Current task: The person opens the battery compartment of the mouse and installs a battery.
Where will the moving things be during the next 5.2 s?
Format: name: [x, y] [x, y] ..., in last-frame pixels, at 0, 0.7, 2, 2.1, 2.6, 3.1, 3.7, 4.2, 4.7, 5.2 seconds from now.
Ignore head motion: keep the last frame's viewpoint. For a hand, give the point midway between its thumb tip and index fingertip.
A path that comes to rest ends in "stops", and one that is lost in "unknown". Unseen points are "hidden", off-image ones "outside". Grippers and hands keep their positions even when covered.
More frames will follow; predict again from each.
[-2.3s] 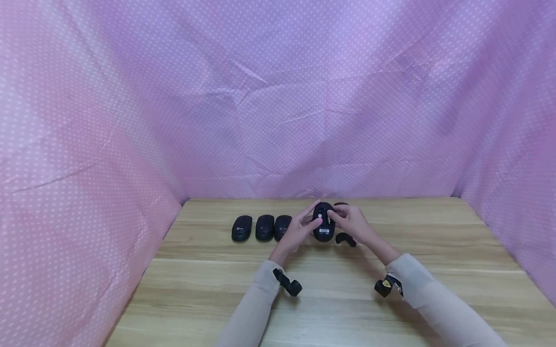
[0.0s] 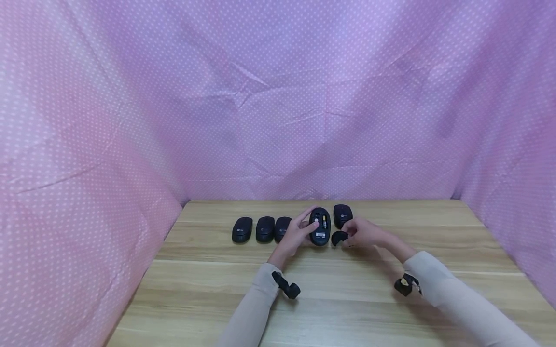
grey and black wireless mouse: [320, 227] [323, 228] [325, 227] [325, 226] [324, 226] [325, 226] [326, 225] [338, 214] [349, 213] [361, 212]
black curved battery cover: [339, 236] [331, 209] [327, 210] [326, 210] [325, 211] [324, 212] [326, 210] hidden hidden hidden
left hand: [315, 216] [318, 216] [321, 216] [321, 216] [320, 215] [321, 215] [320, 218] [332, 215] [351, 215] [361, 216]
right hand: [343, 245] [332, 216] [327, 215] [328, 216] [328, 219] [327, 219] [330, 225] [341, 219] [355, 216] [365, 217]

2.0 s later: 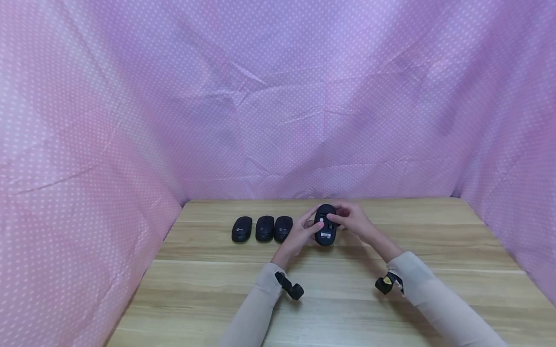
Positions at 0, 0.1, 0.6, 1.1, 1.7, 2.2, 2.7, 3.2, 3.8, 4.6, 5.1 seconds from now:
grey and black wireless mouse: [325, 226] [325, 225] [323, 225] [324, 225] [326, 224] [337, 213] [348, 212] [360, 211] [362, 214] stops
left hand: [320, 215] [320, 215] [320, 214] [321, 214] [320, 217] [332, 214] [350, 214] [361, 215] [363, 216] stops
right hand: [327, 214] [327, 215] [328, 218] [327, 218] [330, 224] [341, 218] [355, 215] [365, 216] stops

